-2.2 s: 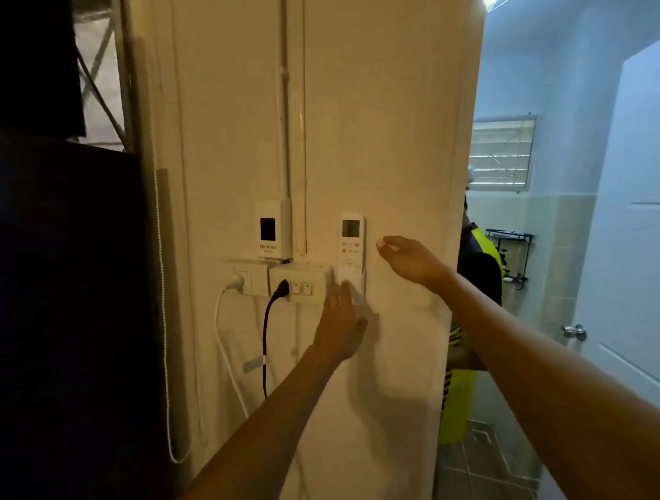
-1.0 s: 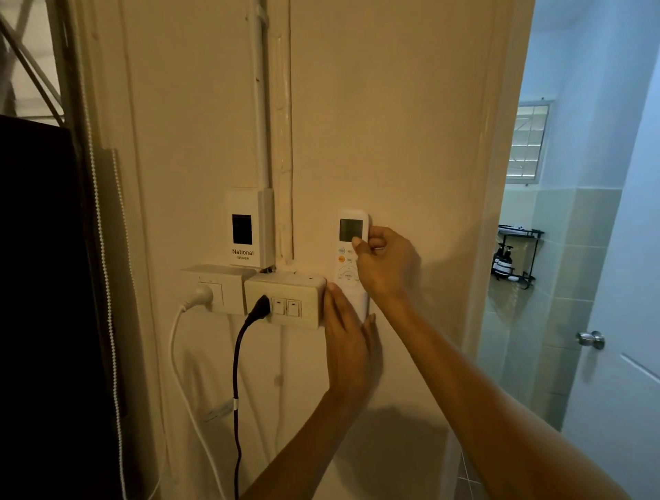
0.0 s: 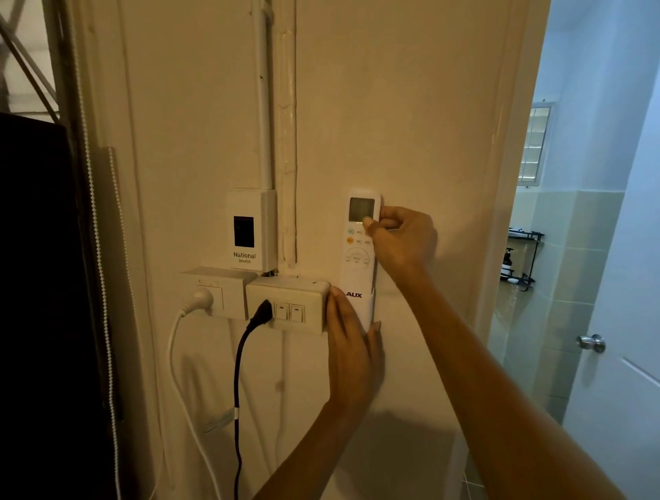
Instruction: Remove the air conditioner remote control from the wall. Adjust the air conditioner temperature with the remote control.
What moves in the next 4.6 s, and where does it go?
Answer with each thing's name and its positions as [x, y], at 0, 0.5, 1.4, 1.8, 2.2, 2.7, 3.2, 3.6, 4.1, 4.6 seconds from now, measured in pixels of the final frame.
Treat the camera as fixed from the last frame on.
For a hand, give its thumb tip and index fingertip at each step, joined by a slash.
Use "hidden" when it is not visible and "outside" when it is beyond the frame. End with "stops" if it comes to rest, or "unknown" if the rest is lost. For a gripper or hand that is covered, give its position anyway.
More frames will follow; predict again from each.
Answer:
white AUX remote control: [360, 248] [361, 243] [371, 314] [322, 373] [137, 492] hidden hidden hidden hidden hidden
left hand: [379, 320]/[339, 288] [378, 322]/[336, 287] [335, 298]/[365, 305] [295, 355]/[325, 341] outside/[131, 460] unknown
right hand: [365, 217]/[370, 215] [366, 216]/[371, 213] [380, 274]/[377, 270] [328, 308]/[322, 301] [150, 356]/[154, 338] unknown

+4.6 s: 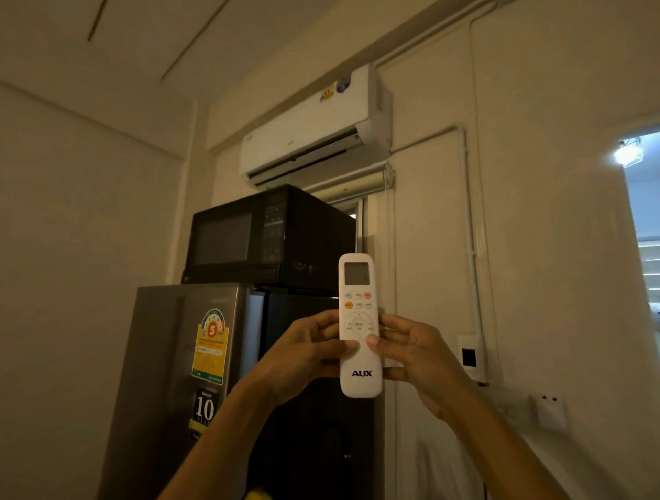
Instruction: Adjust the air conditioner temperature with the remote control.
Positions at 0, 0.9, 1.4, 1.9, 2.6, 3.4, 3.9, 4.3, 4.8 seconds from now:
white AUX remote control: [359, 324] [351, 253] [350, 259] [353, 268] [356, 269] [357, 278] stops
left hand: [352, 345]/[360, 313] [345, 269]/[354, 242] [344, 279]/[352, 250] [346, 288]/[354, 259] [350, 288]/[359, 259] [353, 297]/[358, 267] stops
right hand: [367, 340]/[366, 309] [359, 266]/[355, 246] [360, 246]/[353, 248] [360, 254]/[353, 256] [363, 254]/[359, 254] [362, 263]/[358, 263] stops

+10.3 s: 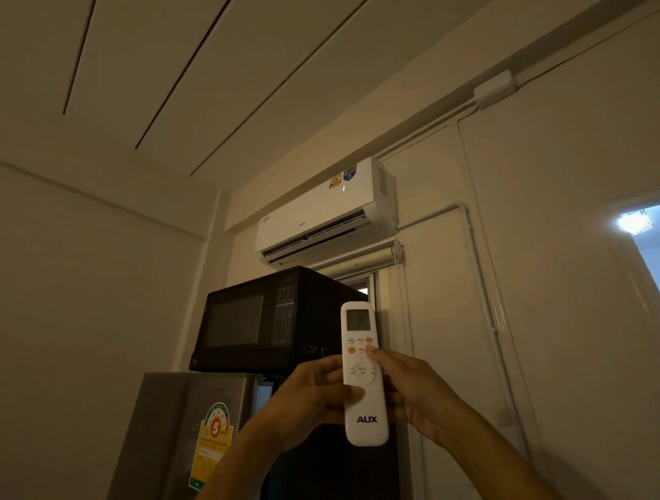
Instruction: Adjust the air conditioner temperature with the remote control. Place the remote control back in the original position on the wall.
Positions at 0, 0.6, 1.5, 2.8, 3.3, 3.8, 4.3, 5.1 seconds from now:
white AUX remote control: [363, 371] [357, 379] outside outside [647, 489] [617, 466] [605, 480] [611, 494]
left hand: [357, 393]/[364, 360] [351, 401]/[359, 366] outside outside outside outside outside outside
right hand: [368, 351]/[363, 355] [365, 367]/[358, 364] outside outside outside/[646, 488] [628, 488]/[624, 464] [618, 499]/[616, 479] outside

